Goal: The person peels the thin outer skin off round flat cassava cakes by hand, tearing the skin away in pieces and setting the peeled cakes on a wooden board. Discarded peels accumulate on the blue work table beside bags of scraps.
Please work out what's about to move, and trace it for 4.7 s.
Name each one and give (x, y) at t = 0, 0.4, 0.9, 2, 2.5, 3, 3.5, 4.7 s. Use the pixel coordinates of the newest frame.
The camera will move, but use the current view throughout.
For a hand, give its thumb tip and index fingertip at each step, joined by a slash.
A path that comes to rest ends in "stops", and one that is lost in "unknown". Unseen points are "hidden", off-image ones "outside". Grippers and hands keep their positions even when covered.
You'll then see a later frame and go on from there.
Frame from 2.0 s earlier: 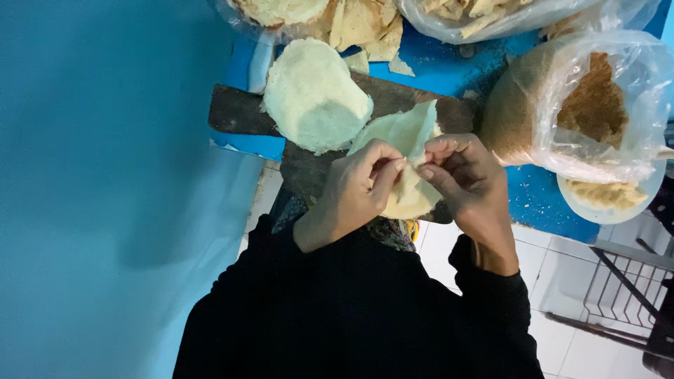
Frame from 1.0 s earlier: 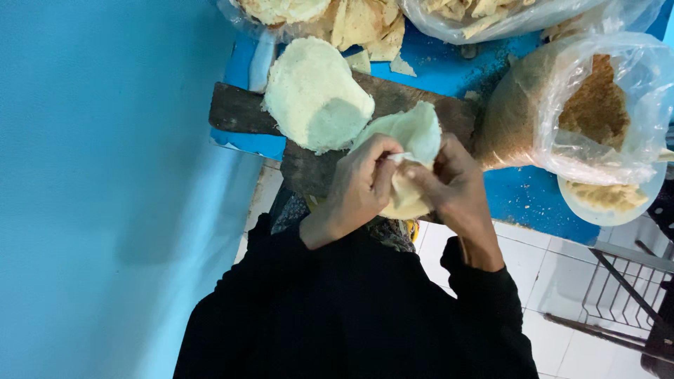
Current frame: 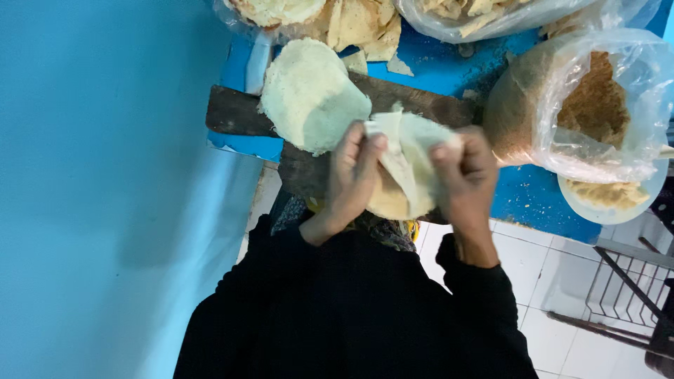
stack of thin pale round wrappers: (314, 95) (314, 95) (314, 95) (314, 95) (314, 95) (314, 95) (314, 95) (329, 99)
thin pale round wrapper: (385, 153) (294, 133) (321, 92) (321, 92) (321, 92) (321, 92) (321, 92) hidden
thin pale round wrapper: (423, 156) (513, 165) (400, 165) (411, 164) (423, 174) (408, 139) (398, 162) (393, 177)
left hand: (383, 136)/(390, 138) (255, 123)/(275, 102) (330, 151)/(326, 136) (395, 160)/(399, 134) (409, 182)/(413, 161) (380, 167)/(392, 163) (366, 200)/(372, 193) (306, 86)/(297, 72)
right hand: (440, 145)/(444, 149) (547, 136)/(538, 125) (438, 146)/(437, 139) (423, 182)/(426, 173) (453, 188)/(452, 168) (447, 175)/(436, 164) (439, 209)/(424, 198) (424, 135)/(424, 127)

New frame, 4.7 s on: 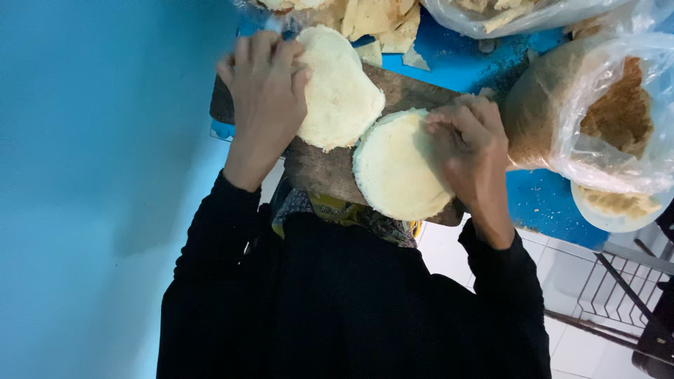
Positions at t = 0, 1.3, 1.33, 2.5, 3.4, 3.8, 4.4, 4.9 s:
stack of thin pale round wrappers: (335, 88) (405, 110) (403, 112) (388, 94) (393, 88) (365, 83) (310, 46) (319, 48)
thin pale round wrapper: hidden hidden hidden hidden hidden (469, 90) (471, 166) (400, 168)
left hand: (307, 71)/(298, 55) (364, 109)/(384, 94) (367, 112)/(384, 103) (387, 122)/(374, 99) (400, 109)/(379, 74) (346, 90)/(321, 49) (286, 33)/(254, 1) (316, 51)/(271, 12)
right hand: (435, 126)/(435, 118) (417, 120)/(428, 81) (416, 118)/(428, 77) (418, 114)/(415, 111) (413, 103)/(419, 87) (498, 94)/(497, 67) (568, 120)/(509, 110) (418, 168)/(437, 147)

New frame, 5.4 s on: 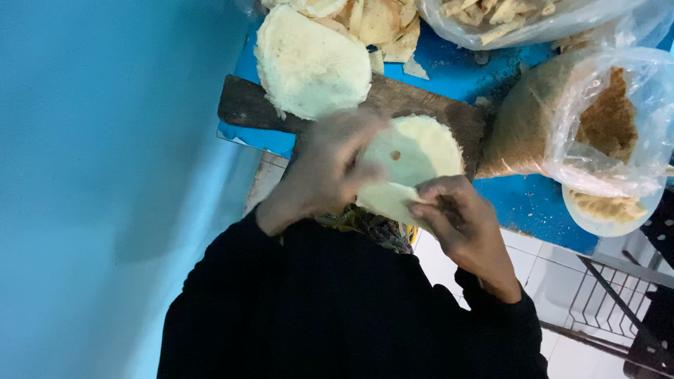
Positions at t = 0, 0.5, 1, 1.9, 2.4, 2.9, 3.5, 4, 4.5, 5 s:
stack of thin pale round wrappers: (313, 63) (313, 63) (313, 63) (436, 154) (420, 130) (413, 137) (406, 139) (267, 96) (284, 94) (292, 97)
thin pale round wrapper: (392, 200) (405, 173) (408, 171) (415, 206) (415, 206) (415, 206) (415, 206) (415, 206) hidden hidden
thin pale round wrapper: hidden hidden hidden hidden hidden hidden (457, 131) (500, 163) (409, 168) (411, 171)
left hand: (385, 166)/(384, 127) (395, 145)/(388, 126) (394, 148)/(392, 123) (402, 171)/(424, 140) (383, 130)/(398, 125) (409, 171)/(405, 143) (390, 154)/(383, 136) (245, 102)/(232, 67) (254, 101)/(247, 66) (261, 98)/(257, 68)
right hand: (415, 210)/(426, 197) (436, 150)/(452, 130) (449, 150)/(454, 134) (426, 147)/(443, 113) (442, 127)/(483, 92) (430, 161)/(434, 155) (444, 141)/(451, 113) (514, 144)/(513, 125) (429, 163)/(430, 141) (441, 181)/(455, 146)

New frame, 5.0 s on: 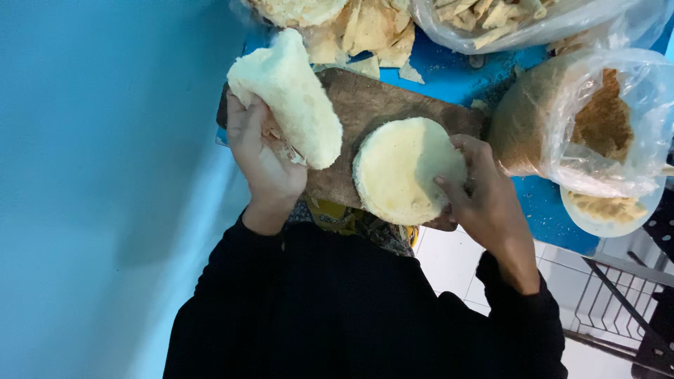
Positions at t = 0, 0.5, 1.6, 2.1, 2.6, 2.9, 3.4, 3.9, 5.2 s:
stack of thin pale round wrappers: (288, 97) (286, 95) (296, 98) (394, 126) (401, 133) (402, 135) (386, 125) (387, 133) (243, 111)
thin pale round wrapper: (409, 171) (406, 167) (407, 166) (400, 197) stops
torn wrapper strip: hidden hidden hidden hidden hidden hidden (416, 130) hidden (380, 70)
left hand: (257, 98)/(252, 68) (260, 97)/(260, 71) (272, 98)/(268, 73) (377, 139)/(388, 116) (399, 160)/(400, 122) (391, 155)/(396, 120) (382, 141)/(385, 118) (380, 148)/(376, 125) (204, 121)/(202, 90)
right hand: (439, 182)/(454, 145) (393, 212)/(394, 203) (391, 209)/(395, 199) (380, 178)/(411, 131) (411, 158)/(417, 151) (417, 165)/(423, 155) (430, 145)/(438, 129) (411, 144)/(420, 140) (516, 26)/(518, 49)

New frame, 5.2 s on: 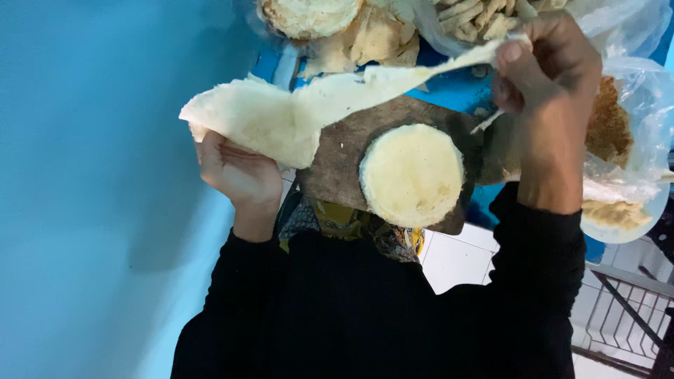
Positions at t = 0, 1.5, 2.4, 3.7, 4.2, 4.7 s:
stack of thin pale round wrappers: (253, 119) (226, 114) (313, 94) (388, 98) (386, 106) (321, 86)
torn wrapper strip: (384, 82) (337, 105) (371, 22) stops
thin pale round wrapper: hidden hidden hidden hidden (416, 97) (510, 117)
left hand: (215, 128)/(215, 99) (201, 140)/(191, 106) (287, 102)/(285, 82) (383, 139)/(382, 114) (367, 115)/(370, 107) (314, 75)/(295, 56)
right hand: (513, 39)/(516, 61) (492, 11)/(486, 2) (408, 24)/(397, 9) (402, 125)/(409, 107) (424, 108)/(424, 100) (549, 114)/(552, 103)

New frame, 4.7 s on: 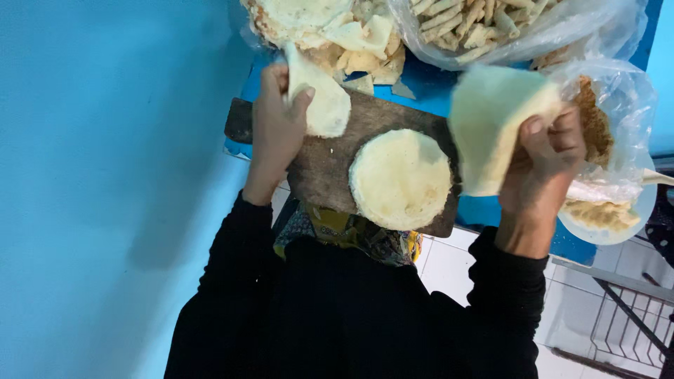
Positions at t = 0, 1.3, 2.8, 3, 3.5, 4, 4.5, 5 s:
thin pale round wrapper: (497, 124) (421, 141) (392, 158) (383, 147) (388, 163) (397, 156) (403, 148) (498, 137)
thin pale round wrapper: hidden hidden hidden hidden hidden hidden (367, 148) (267, 152)
left hand: (311, 86)/(294, 69) (410, 164)/(397, 144) (366, 162)/(359, 147) (384, 164)/(376, 138) (370, 159)/(369, 149) (375, 160)/(377, 144) (359, 151)/(366, 147) (234, 143)/(243, 133)
right hand: (533, 121)/(535, 110) (420, 161)/(416, 152) (408, 149)/(420, 149) (395, 160)/(405, 156) (414, 155)/(427, 135) (423, 146)/(426, 145) (425, 149)/(420, 140) (513, 116)/(506, 116)

